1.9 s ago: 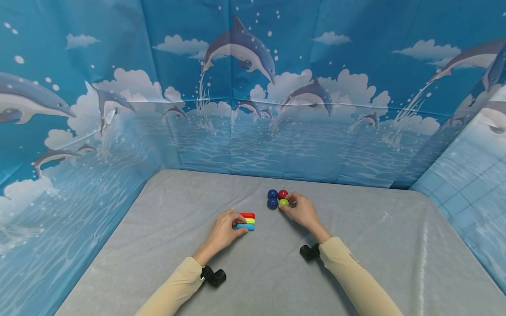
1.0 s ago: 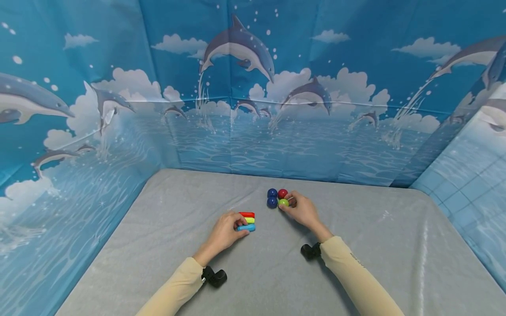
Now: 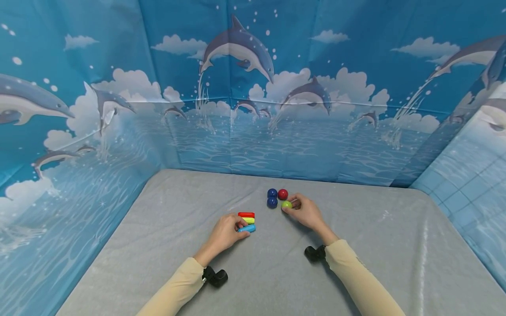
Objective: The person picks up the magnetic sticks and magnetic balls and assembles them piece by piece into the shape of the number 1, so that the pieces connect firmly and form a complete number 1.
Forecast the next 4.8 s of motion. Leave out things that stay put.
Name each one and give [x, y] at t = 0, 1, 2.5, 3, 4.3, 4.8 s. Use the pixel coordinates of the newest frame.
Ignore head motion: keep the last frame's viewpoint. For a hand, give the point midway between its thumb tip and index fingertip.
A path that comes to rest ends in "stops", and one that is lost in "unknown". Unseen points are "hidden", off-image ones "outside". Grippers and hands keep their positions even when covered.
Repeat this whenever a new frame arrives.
light blue magnetic stick: [247, 229] [251, 232] [270, 232] [272, 231] [277, 229] [279, 228]
left hand: [256, 231] [261, 234] [279, 235] [282, 234] [287, 230] [288, 229]

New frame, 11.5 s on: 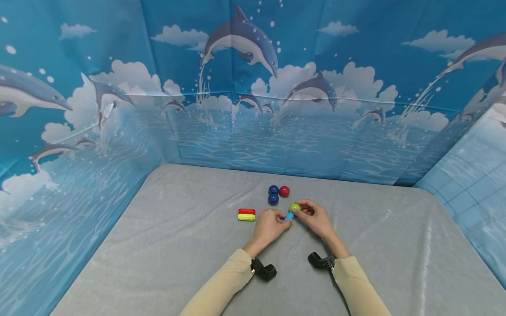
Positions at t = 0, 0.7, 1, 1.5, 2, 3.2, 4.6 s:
left hand: [297, 220] [296, 216] [291, 210] [284, 200] stops

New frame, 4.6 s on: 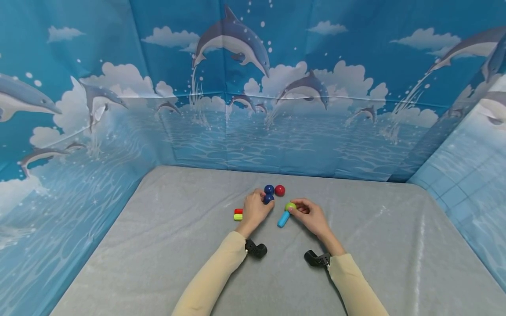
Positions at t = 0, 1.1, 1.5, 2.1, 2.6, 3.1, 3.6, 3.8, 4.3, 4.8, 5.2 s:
dark blue magnetic ball: [268, 199] [269, 205] [269, 209] [267, 214] [267, 218] [266, 220] [266, 221] [266, 222] [269, 227] stops
left hand: [277, 198] [280, 205] [280, 209] [278, 217] [279, 220] [280, 221] [278, 222] [278, 222] [280, 227] [282, 230] [283, 230]

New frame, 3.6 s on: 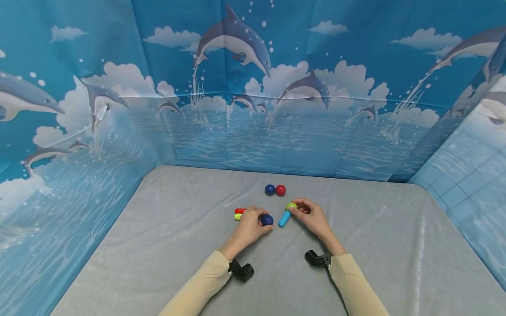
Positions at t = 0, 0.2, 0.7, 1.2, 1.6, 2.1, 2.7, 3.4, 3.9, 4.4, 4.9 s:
dark blue magnetic ball: [267, 220] [267, 221] [270, 226] [272, 227] [274, 227] stops
left hand: [279, 221] [279, 222] [280, 227] [283, 229] stops

